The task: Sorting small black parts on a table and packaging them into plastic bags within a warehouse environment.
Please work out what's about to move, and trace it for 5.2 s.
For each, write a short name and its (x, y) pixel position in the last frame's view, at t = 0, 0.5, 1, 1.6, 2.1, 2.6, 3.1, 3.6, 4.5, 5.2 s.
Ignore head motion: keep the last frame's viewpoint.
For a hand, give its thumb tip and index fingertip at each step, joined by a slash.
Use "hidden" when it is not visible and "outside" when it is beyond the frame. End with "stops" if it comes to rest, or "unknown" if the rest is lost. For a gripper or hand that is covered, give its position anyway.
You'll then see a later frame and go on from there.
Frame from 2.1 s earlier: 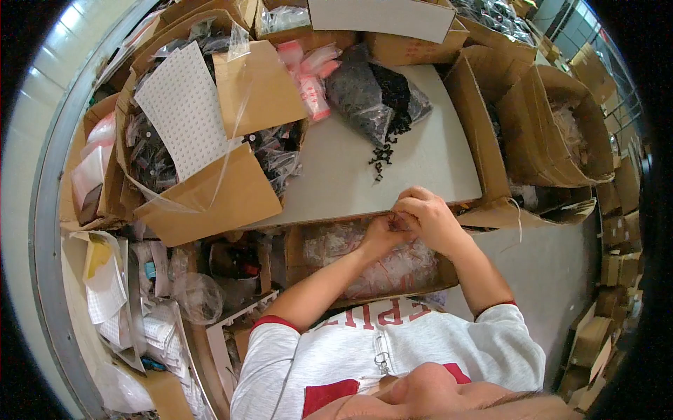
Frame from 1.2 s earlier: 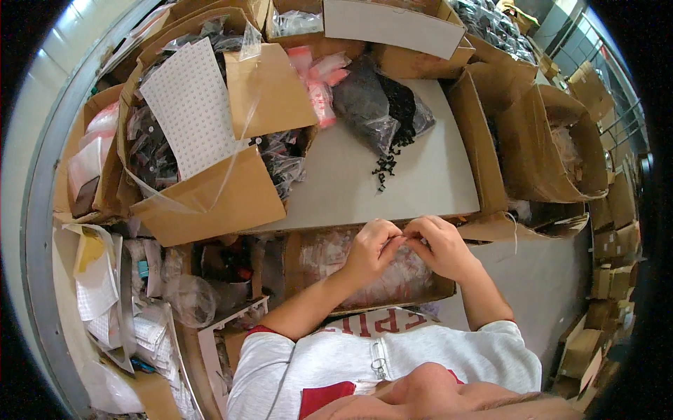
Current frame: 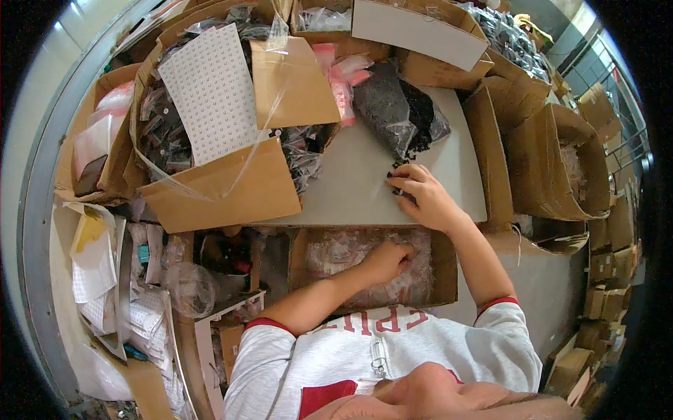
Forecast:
small clear zip bag: hidden (408, 256) (411, 252) (413, 253) (411, 248) (408, 249) (409, 239) (405, 240) (411, 240) hidden
bunch of small black parts: (401, 189) (418, 192) (422, 194) (422, 196) (422, 195) (420, 196) (424, 200) (406, 238) hidden hidden
left hand: (404, 265)/(411, 258) (410, 262)/(408, 258) (415, 254)/(415, 252) (413, 257)/(414, 254) (416, 248)/(413, 243) (416, 253)/(409, 255) (420, 245)/(411, 242) (418, 251)/(416, 241) (406, 234)/(403, 231) (399, 273)/(405, 268)
right hand: (403, 198)/(393, 181) (419, 203)/(417, 182) (418, 197)/(416, 185) (418, 195)/(417, 186) (415, 196)/(415, 185) (415, 197)/(415, 186) (419, 196)/(417, 190) (419, 246)/(414, 238) (421, 234)/(418, 228) (421, 138)/(419, 122)

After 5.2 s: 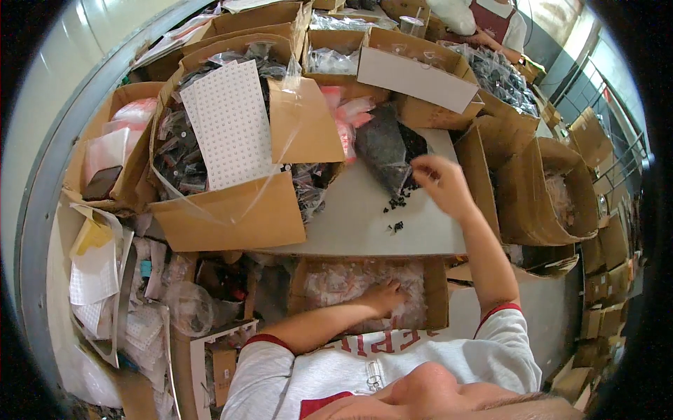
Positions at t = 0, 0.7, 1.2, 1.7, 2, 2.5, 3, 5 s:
small clear zip bag: hidden hidden (405, 285) (403, 287) (403, 286) (402, 270) (407, 280) hidden
bunch of small black parts: (396, 227) (396, 227) (396, 227) (407, 227) (408, 227) (411, 260) hidden hidden
left hand: (393, 304)/(398, 299) (401, 292)/(404, 288) (407, 289)/(401, 288) (411, 294)/(406, 292) (412, 292)/(402, 289) (415, 280)/(411, 274) (417, 306)/(418, 286) (393, 297)/(399, 290)
right hand: (416, 176)/(415, 162) (393, 247)/(393, 217) (406, 237)/(409, 211) (407, 231)/(400, 217) (406, 228)/(403, 220) (412, 260)/(408, 253) (414, 289)/(408, 284) (423, 200)/(426, 188)

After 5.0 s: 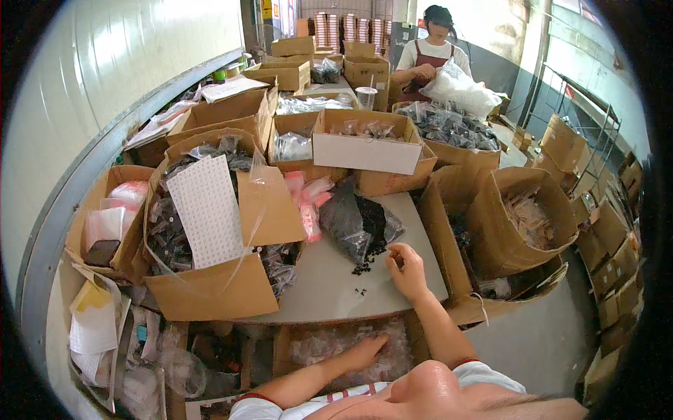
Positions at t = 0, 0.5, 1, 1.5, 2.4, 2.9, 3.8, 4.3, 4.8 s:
left hand: (379, 351)/(384, 345) (385, 354)/(383, 349) (388, 342)/(382, 340) (387, 340)/(385, 340) (382, 336)/(383, 324) (383, 340)/(386, 329) (392, 337)/(393, 332) (391, 334)/(379, 324) (390, 333)/(375, 333)
right hand: (390, 258)/(391, 248) (388, 258)/(389, 249) (388, 258)/(389, 250) (387, 258)/(388, 252) (384, 259)/(385, 253) (384, 261)/(384, 256) (387, 260)/(387, 255) (376, 289)/(367, 275) (376, 280)/(367, 265)

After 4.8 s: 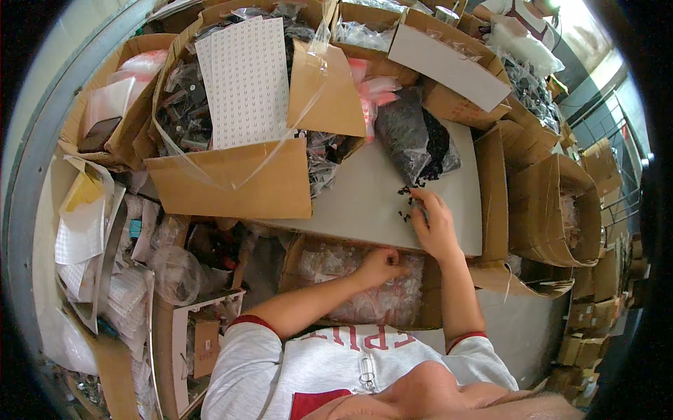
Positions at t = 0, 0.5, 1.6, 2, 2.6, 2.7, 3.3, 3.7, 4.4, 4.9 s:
small clear zip bag: (401, 264) (402, 264) (396, 277) (404, 279) (410, 280) (431, 234) hidden hidden (460, 68) hidden
bunch of small black parts: (407, 217) (411, 216) (402, 269) hidden hidden hidden hidden hidden hidden hidden
left hand: (408, 272)/(391, 267) (410, 273)/(395, 266) (405, 294)/(407, 278) (406, 277)/(405, 258) (401, 267)/(399, 263) (398, 266)/(395, 258) (359, 296)/(368, 287) (365, 295)/(376, 281) (359, 279)/(366, 274) (381, 282)/(383, 279)
right hand: (419, 211)/(414, 192) (412, 219)/(409, 203) (405, 291)/(401, 279) (411, 284)/(416, 274) (416, 271)/(417, 266) (437, 231)/(436, 226) (464, 103)/(473, 83) (424, 125)/(424, 111) (462, 78)/(465, 65) (422, 218)/(425, 210)

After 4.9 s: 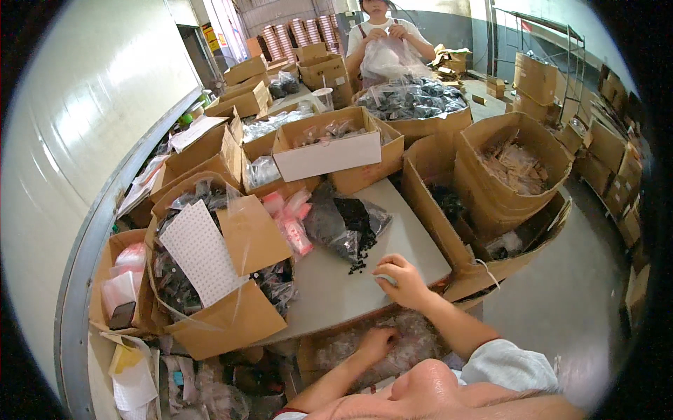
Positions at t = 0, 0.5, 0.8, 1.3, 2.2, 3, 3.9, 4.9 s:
small clear zip bag: hidden (394, 332) (397, 335) (399, 334) (401, 327) (396, 321) (391, 325) (362, 185)
bunch of small black parts: hidden hidden hidden hidden (370, 269) (374, 274) (386, 322) hidden
left hand: (394, 341)/(395, 338) (394, 337)/(397, 327) (392, 341)/(400, 329) (398, 333)/(401, 329) (403, 328)/(402, 324) (399, 321)/(398, 323) (404, 329)/(403, 320) (396, 320)/(392, 315)
right hand: (378, 279)/(377, 272) (380, 280)/(380, 276) (380, 285)/(379, 280) (382, 283)/(382, 279) (381, 284)/(375, 260) (372, 274)/(368, 269) (398, 322)/(391, 317) (379, 184)/(376, 181)

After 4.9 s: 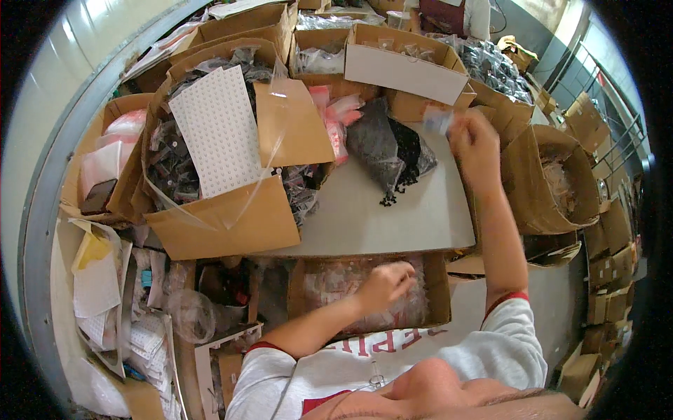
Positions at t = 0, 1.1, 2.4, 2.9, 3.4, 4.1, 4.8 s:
bunch of small black parts: hidden (402, 215) (413, 220) (415, 222) (424, 234) (400, 276) hidden
left hand: (407, 272)/(404, 264) (392, 287)/(396, 280) (409, 288)/(398, 289) (408, 278)/(396, 277) (412, 274)/(399, 271) (416, 296)/(414, 278) (406, 267)/(403, 265)
right hand: (456, 128)/(453, 123) (414, 225)/(403, 207) (415, 230)/(415, 211) (417, 232)/(418, 214) (419, 232)/(418, 225) (418, 281)/(413, 272) (417, 272)/(416, 267)

